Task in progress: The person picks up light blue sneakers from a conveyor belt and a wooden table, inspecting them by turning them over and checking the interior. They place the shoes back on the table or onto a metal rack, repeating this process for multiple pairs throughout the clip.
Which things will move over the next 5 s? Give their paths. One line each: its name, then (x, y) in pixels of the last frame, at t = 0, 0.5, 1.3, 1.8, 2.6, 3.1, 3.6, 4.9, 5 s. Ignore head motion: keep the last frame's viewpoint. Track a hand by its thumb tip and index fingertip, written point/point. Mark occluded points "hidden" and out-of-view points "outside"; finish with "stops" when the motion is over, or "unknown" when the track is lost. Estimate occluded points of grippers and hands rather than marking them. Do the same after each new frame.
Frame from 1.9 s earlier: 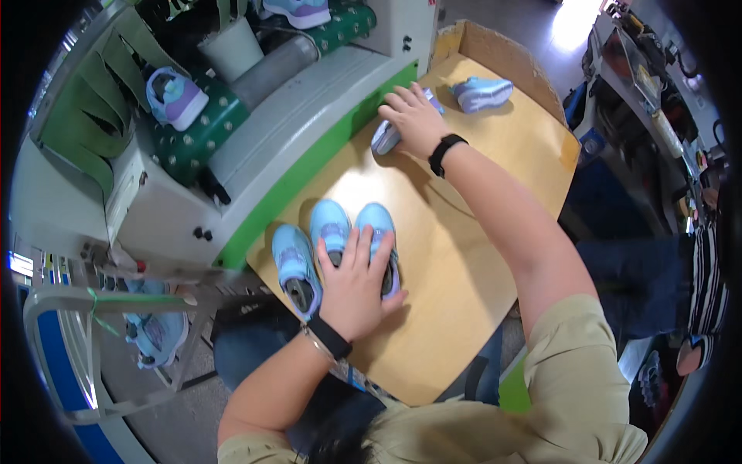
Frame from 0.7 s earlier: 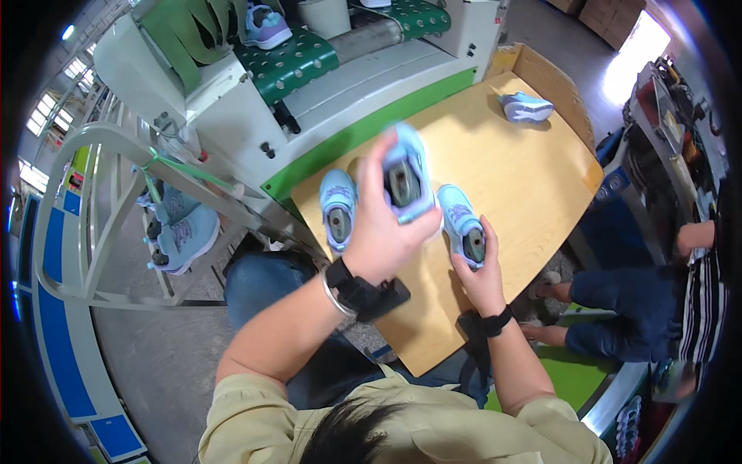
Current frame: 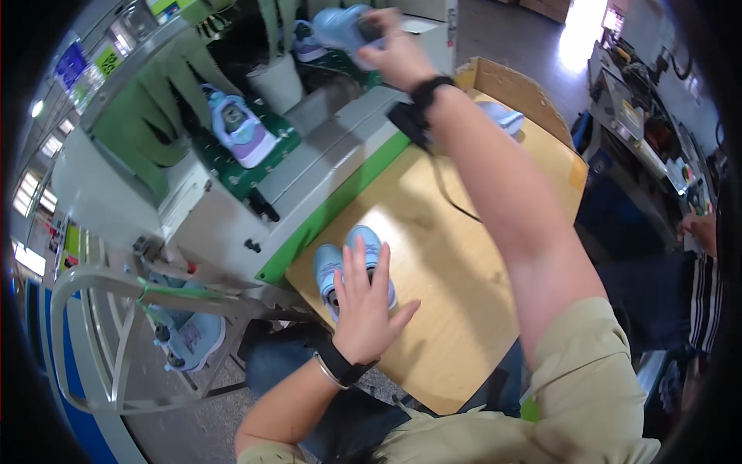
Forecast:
light blue sneaker: (370, 262) (375, 263) (369, 258) (391, 313) (257, 124) (229, 111) stops
light blue sneaker: (501, 117) (501, 117) (501, 117) (501, 117) (501, 117) (501, 117) (501, 117) (403, 239) (402, 246)
light blue sneaker: hidden (470, 130) (409, 243) (419, 284) (389, 73) (335, 56) stops
light blue sneaker: hidden hidden hidden hidden (430, 148) (410, 158) (390, 217) (371, 261) (371, 261)
left hand: (408, 299)/(379, 241) (397, 305)/(369, 247) (393, 295)/(361, 250) (419, 345)/(382, 302) (267, 113)/(220, 86) (351, 293)/(330, 258) (349, 279)/(327, 255) (377, 276)/(351, 250) (373, 275)/(348, 250)
right hand: (367, 56)/(377, 12) (453, 147)/(469, 116) (417, 271)/(435, 253) (426, 323)/(441, 270) (412, 71)/(418, 45) (425, 170)/(426, 139) (393, 232)/(412, 220) (399, 273)/(408, 221) (409, 292)/(415, 242)

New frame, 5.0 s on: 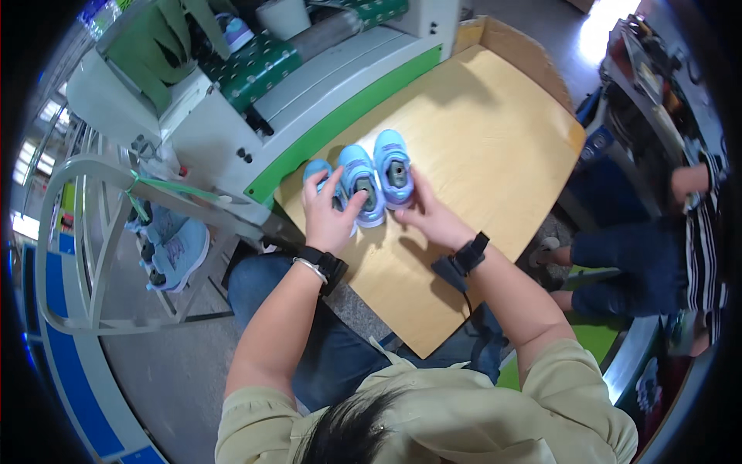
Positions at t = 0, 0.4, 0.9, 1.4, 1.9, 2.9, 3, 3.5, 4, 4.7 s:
light blue sneaker: (393, 168) (395, 168) (395, 168) (395, 168) (395, 168) (408, 168) (406, 185) (241, 42) (235, 45) (235, 45)
light blue sneaker: (361, 184) (361, 184) (361, 184) (361, 184) (361, 184) (361, 184) (361, 184) (361, 184) (361, 184) (396, 224)
light blue sneaker: hidden hidden (473, 70) (473, 70) (478, 84) (454, 205) (453, 200) outside outside hidden
light blue sneaker: hidden hidden hidden hidden hidden hidden hidden (488, 73) (458, 93) (431, 216)
left hand: (362, 195)/(339, 170) (354, 191)/(339, 169) (359, 196)/(339, 170) (386, 223)/(368, 174) (387, 232)/(369, 176) (416, 219)/(431, 180) (419, 231)/(430, 186) (254, 52)/(229, 28) (373, 188)/(346, 138) (415, 262)/(391, 205)

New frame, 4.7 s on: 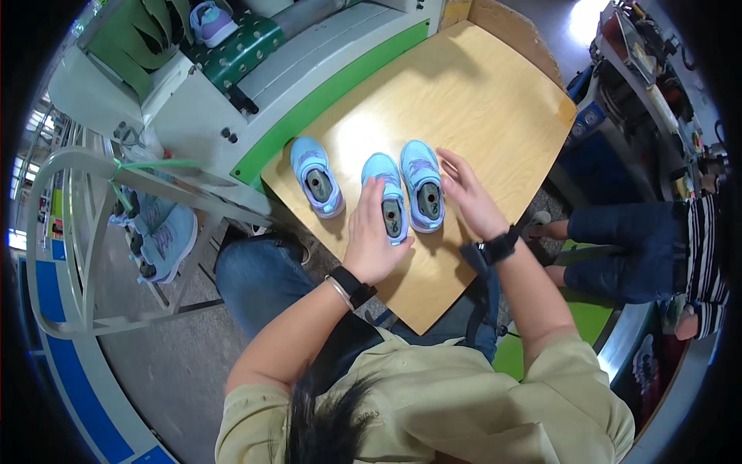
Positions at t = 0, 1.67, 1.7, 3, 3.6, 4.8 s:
light blue sneaker: (315, 176) (315, 176) (315, 176) (322, 162) (232, 17) (217, 18)
light blue sneaker: (386, 197) (231, 21) (231, 21) (231, 21) (231, 21) hidden
light blue sneaker: (423, 184) outside outside outside outside hidden
light blue sneaker: hidden (530, 59) (530, 59) (341, 156) (367, 184) outside
left hand: (407, 236)/(380, 178) (363, 206)/(345, 150) (359, 206)/(340, 150) (352, 194)/(321, 145) (287, 24)/(214, 4) (353, 181)/(331, 143)
right hand: (438, 179)/(434, 155) (395, 195)/(387, 157) (400, 221)/(393, 184) (386, 185)/(375, 145) (390, 220)/(399, 171) (332, 62)/(342, 16)

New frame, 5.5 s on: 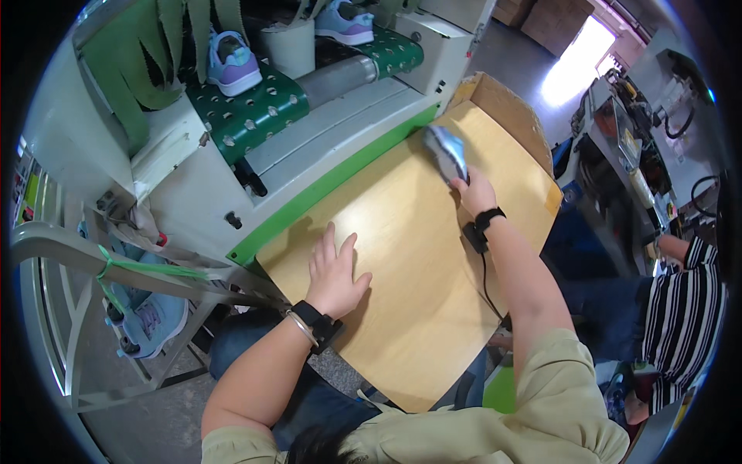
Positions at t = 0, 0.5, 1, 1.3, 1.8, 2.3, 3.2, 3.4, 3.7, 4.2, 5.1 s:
light blue sneaker: (446, 154) (451, 273) (463, 290) (459, 284) (446, 277) (440, 273) (430, 267) (400, 287) (401, 287) (401, 287) (407, 280)
light blue sneaker: hidden hidden hidden hidden hidden (459, 168) (459, 168) (459, 168) (463, 158) (484, 207) (246, 73)
left hand: (366, 278)/(351, 236) (403, 297)/(413, 274) (363, 257)/(368, 236) (364, 255)/(368, 233) (370, 265)/(371, 246) (377, 270)/(378, 250) (385, 276)/(385, 254) (372, 262)/(373, 236) (364, 255)/(361, 229) (398, 248)/(387, 219) (265, 147)/(305, 132)
right hand: (457, 182)/(462, 172) (406, 288)/(420, 257) (414, 287)/(424, 256) (414, 284)/(423, 252) (413, 285)/(424, 255) (417, 283)/(429, 256) (420, 284)/(430, 259) (394, 287)/(395, 259) (408, 178)/(428, 141) (480, 215)/(494, 204) (421, 300)/(437, 256)

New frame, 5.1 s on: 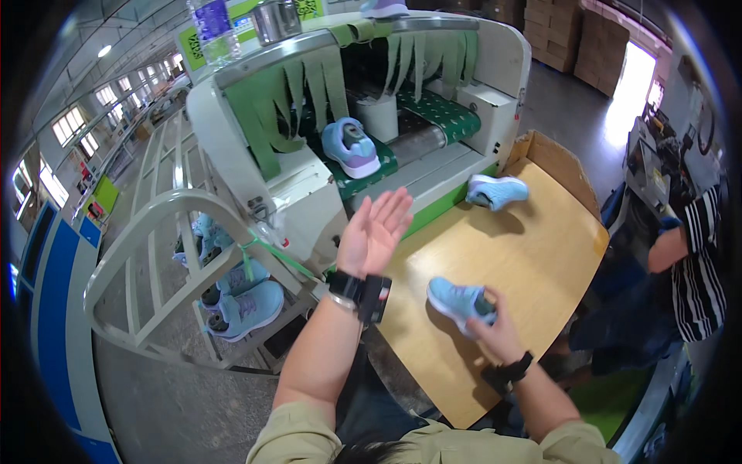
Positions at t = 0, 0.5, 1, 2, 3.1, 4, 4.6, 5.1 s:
light blue sneaker: (460, 305) (426, 103) (411, 102) hidden hidden hidden hidden hidden
light blue sneaker: (496, 191) (496, 191) (455, 308) (417, 326) (425, 322) (431, 315) stops
light blue sneaker: hidden hidden hidden hidden (532, 240) (532, 240) (458, 256) (436, 237)
left hand: (365, 198)/(391, 190) (414, 251)/(420, 249) (435, 254)/(438, 252) (448, 275)/(439, 267) (441, 281)/(438, 287) (415, 269)/(407, 250) (421, 269)/(412, 250) (423, 250)/(434, 244)
right hand: (470, 323)/(485, 290) (445, 128)/(446, 96) (469, 302)/(474, 293) (438, 315)/(440, 291) (434, 319)/(436, 296) (436, 253)/(451, 233) (463, 286)/(470, 232) (448, 266)/(467, 233)

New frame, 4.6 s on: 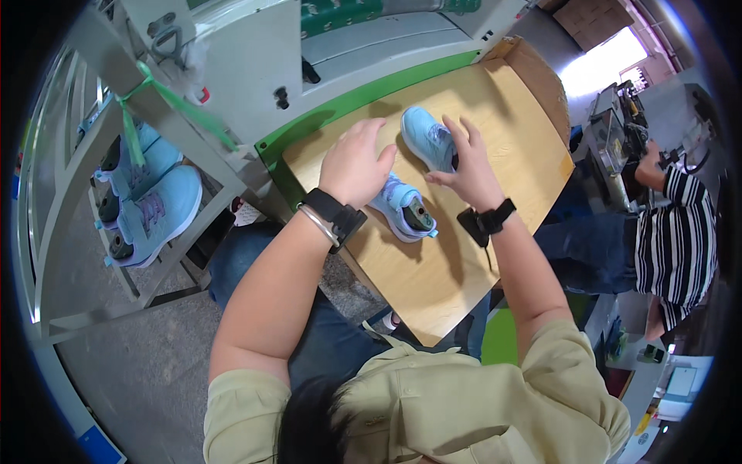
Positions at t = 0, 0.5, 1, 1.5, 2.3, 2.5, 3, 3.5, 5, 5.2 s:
light blue sneaker: (401, 208) (401, 208) (404, 191) outside outside outside outside outside hidden hidden
light blue sneaker: (430, 140) (425, 108) outside outside outside outside outside outside hidden hidden
light blue sneaker: hidden hidden hidden (477, 71) (456, 94) (442, 119) (410, 175) (405, 190) (409, 202) (409, 202)
left hand: (391, 147)/(379, 123) (409, 121)/(412, 119) (336, 29)/(353, 15) (343, 59)/(363, 44) (371, 77)/(379, 59) (372, 81)/(372, 67) (369, 98)/(365, 81) (368, 100)/(362, 84) (372, 106)/(365, 86) (386, 113)/(374, 92)
right hand: (429, 177)/(448, 117) (437, 147)/(457, 114) (417, 221)/(431, 183) (447, 13)/outside (448, 114)/(469, 94) (447, 156)/(457, 118) (416, 192)/(432, 165) (405, 209)/(425, 190) (437, 105)/(462, 87) (454, 102)/(487, 96)

